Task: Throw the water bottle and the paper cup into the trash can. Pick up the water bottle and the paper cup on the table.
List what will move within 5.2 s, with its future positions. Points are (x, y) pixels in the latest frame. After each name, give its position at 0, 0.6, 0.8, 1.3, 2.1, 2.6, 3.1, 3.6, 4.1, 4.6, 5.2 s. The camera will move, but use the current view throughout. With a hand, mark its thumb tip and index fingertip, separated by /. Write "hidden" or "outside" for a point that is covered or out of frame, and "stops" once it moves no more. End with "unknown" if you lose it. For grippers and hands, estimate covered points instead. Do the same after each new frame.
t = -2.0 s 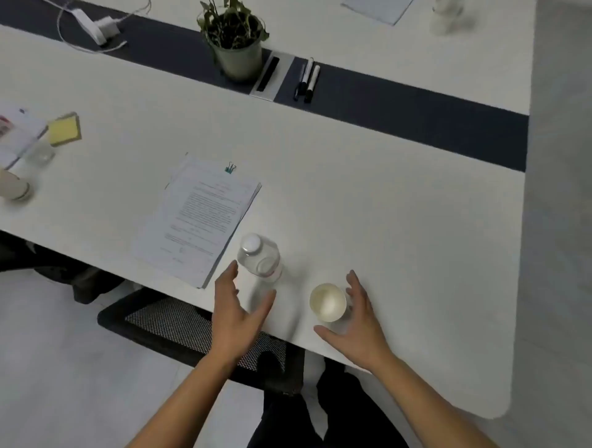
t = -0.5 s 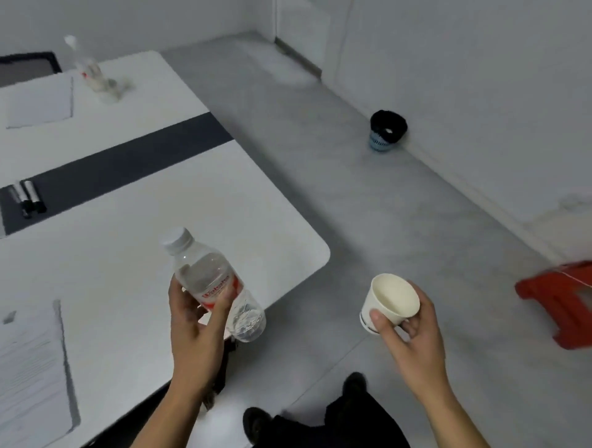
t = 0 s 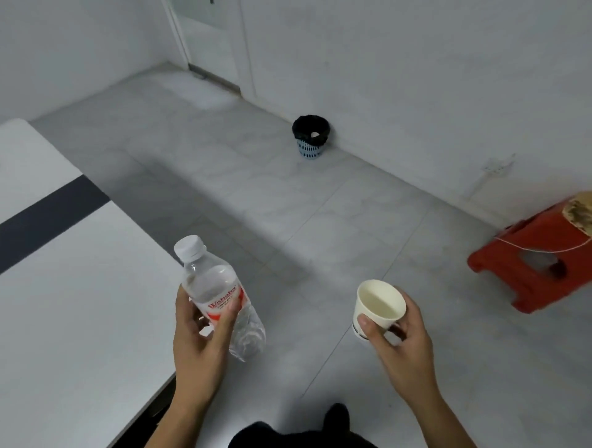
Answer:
clear water bottle with red label: (222, 300) (276, 123) (291, 74) (309, 27) (298, 90) (299, 123) (305, 121) (305, 121) hidden hidden hidden
white paper cup: (377, 309) (360, 134) (362, 92) (347, 43) (318, 102) (320, 131) (316, 134) (316, 134) hidden hidden hidden
left hand: (237, 299)/(210, 274) (288, 124)/(270, 120) (301, 76)/(285, 73) (315, 27)/(302, 36) (303, 91)/(294, 95) (304, 124)/(295, 129) (297, 113)/(292, 117) (276, 24)/(270, 22) (303, 33)/(298, 27) (364, 58)/(363, 54) (384, 159)/(385, 165)
right hand: (364, 326)/(387, 290) (352, 139)/(363, 123) (354, 96)/(366, 83) (342, 44)/(349, 36) (314, 100)/(320, 99) (316, 130)/(322, 126) (319, 114)/(322, 114) (314, 16)/(313, 19) (312, 17)/(303, 16) (314, 48)/(300, 41) (308, 130)/(285, 133)

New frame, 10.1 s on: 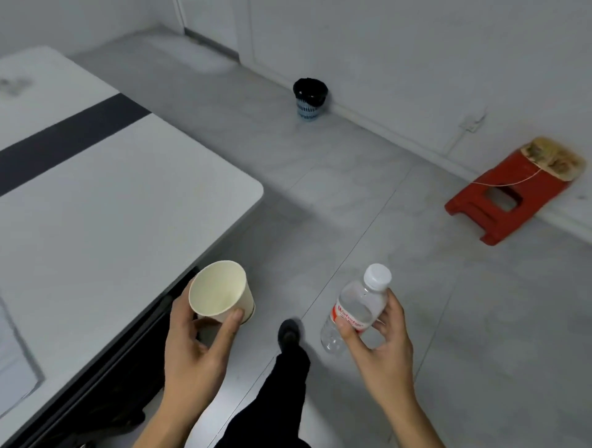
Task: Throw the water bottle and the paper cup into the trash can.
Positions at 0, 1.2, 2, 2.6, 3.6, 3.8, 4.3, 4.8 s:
clear water bottle with red label: (355, 309) (368, 53) (345, 16) (333, 66) (309, 112) (309, 112) (309, 112) hidden
white paper cup: (222, 293) (313, 3) outside (308, 53) (304, 68) (304, 68) hidden hidden
left hand: (238, 318)/(212, 277) outside/(308, 1) outside (312, 52)/(303, 52) (304, 29)/(300, 37) outside outside (368, 15)/(368, 12)
right hand: (342, 327)/(377, 284) (363, 19)/(376, 10) outside (324, 38)/(331, 38) (318, 29)/(320, 33) outside outside (316, 7)/outside

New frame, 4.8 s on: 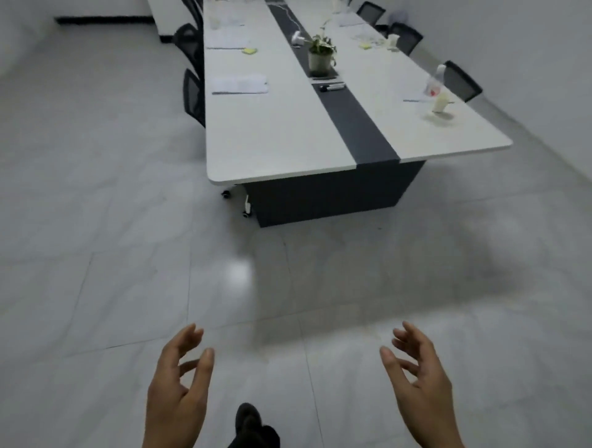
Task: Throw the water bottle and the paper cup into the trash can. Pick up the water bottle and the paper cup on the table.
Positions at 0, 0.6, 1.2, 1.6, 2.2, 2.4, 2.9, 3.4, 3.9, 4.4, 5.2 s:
white paper cup: (214, 21) (214, 21) (214, 21) (214, 21) (214, 21) (214, 21) (214, 21) (214, 21) (214, 21) outside outside
left hand: (211, 352)/(201, 325) (108, 193)/(94, 175) (60, 82)/(49, 75) (67, 29)/(63, 24) outside outside outside outside outside outside outside
right hand: (383, 353)/(398, 323) (207, 192)/(214, 169) (134, 86)/(138, 76) (125, 44)/(132, 36) (138, 5)/(145, 1) (143, 5)/(148, 0) outside outside (206, 8)/(213, 9) outside outside

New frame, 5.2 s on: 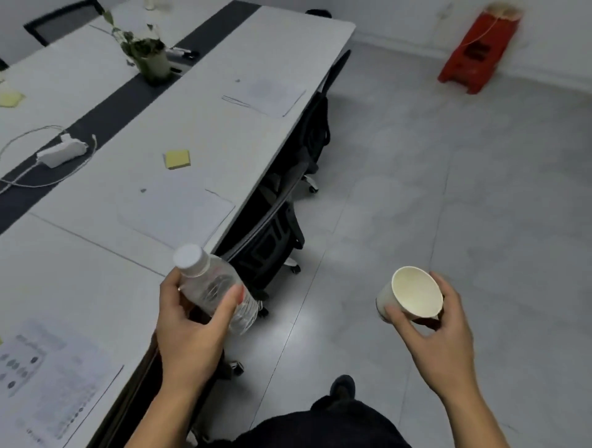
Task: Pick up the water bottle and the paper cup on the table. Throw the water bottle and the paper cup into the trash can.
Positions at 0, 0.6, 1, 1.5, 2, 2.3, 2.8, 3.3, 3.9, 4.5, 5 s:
clear water bottle with red label: (216, 289) (379, 141) (442, 38) outside outside outside outside outside outside (313, 7) (316, 20)
white paper cup: (410, 296) (488, 169) (522, 81) (508, 2) outside outside outside outside outside (324, 8) (324, 19)
left hand: (246, 289)/(202, 262) (409, 129)/(374, 119) (467, 28)/(443, 18) outside outside outside outside outside outside outside/(309, 3) (315, 6)/(310, 10)
right hand: (390, 313)/(429, 273) (477, 168)/(503, 149) (512, 77)/(539, 64) outside outside outside outside outside outside (322, 5)/(325, 5) (324, 7)/(326, 9)

